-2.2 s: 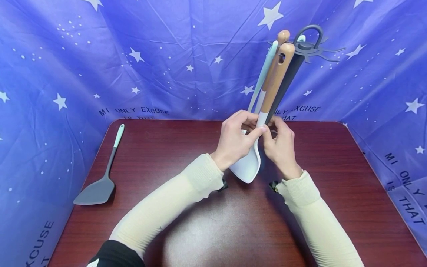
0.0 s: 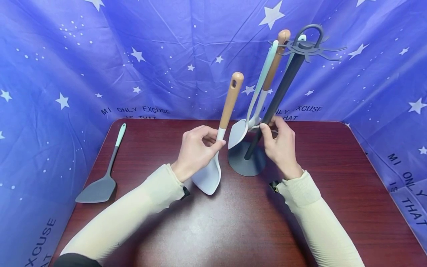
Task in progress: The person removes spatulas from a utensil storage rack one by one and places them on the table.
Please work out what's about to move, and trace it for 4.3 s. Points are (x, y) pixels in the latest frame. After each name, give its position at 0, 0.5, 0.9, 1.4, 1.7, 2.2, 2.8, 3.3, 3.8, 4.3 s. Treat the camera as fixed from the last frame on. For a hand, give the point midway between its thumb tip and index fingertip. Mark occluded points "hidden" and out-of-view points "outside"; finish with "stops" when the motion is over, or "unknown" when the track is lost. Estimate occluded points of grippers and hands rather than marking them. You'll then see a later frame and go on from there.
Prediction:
white spatula with wooden handle: (220, 136) (202, 139) (188, 141) (173, 143) (163, 144) (151, 145) (141, 147) (140, 148) (139, 151) (140, 153)
left hand: (228, 139) (210, 142) (195, 144) (179, 144) (170, 144) (157, 144) (147, 144) (145, 145) stops

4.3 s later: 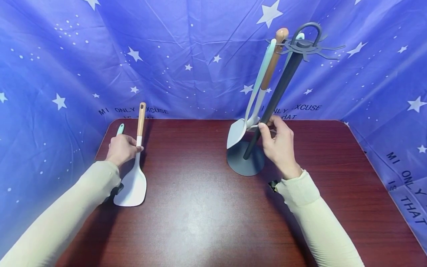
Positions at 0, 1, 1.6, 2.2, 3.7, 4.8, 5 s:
left hand: (144, 149) (147, 149) (147, 151) (147, 152) (160, 140) (201, 135) (211, 134)

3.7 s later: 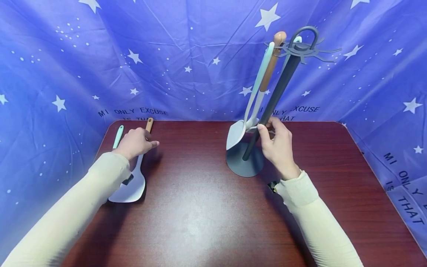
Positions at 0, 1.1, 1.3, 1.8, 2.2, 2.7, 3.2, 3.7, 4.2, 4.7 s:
pale spatula with mint handle: (250, 102) (250, 102) (250, 102) (250, 102) (250, 102) (250, 104) (251, 104) (251, 106) (251, 108) (251, 112)
left hand: (160, 141) (201, 136) (211, 135) (230, 130) (243, 123) (254, 111) (257, 110) (256, 113) (255, 116) (255, 119)

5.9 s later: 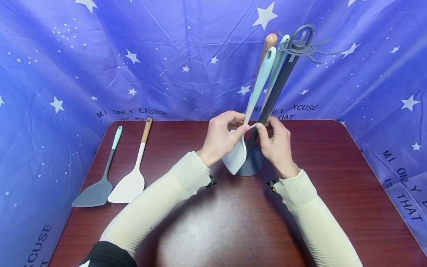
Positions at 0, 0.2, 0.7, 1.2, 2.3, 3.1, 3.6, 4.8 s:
pale spatula with mint handle: (249, 115) (248, 116) (248, 116) (247, 115) (226, 125) (207, 133) (195, 139) (176, 152)
left hand: (254, 123) (254, 123) (254, 123) (254, 121) (234, 128) (214, 137) (202, 140) (183, 152)

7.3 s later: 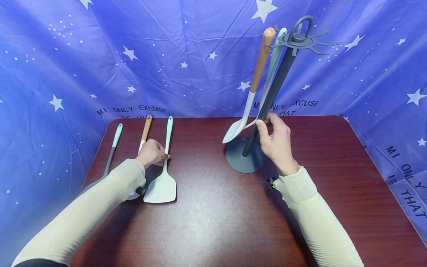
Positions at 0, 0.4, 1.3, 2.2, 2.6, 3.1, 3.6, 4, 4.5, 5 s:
left hand: (172, 158) (172, 158) (172, 158) (172, 158) (172, 158) (182, 147) (203, 138) (222, 131) (240, 119) (249, 113)

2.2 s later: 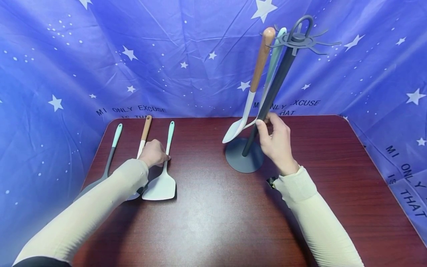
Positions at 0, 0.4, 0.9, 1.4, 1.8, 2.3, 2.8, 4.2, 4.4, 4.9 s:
left hand: (172, 158) (171, 158) (182, 147) (202, 138) (222, 131) (240, 119) (249, 113) (253, 116) (252, 118) (252, 121)

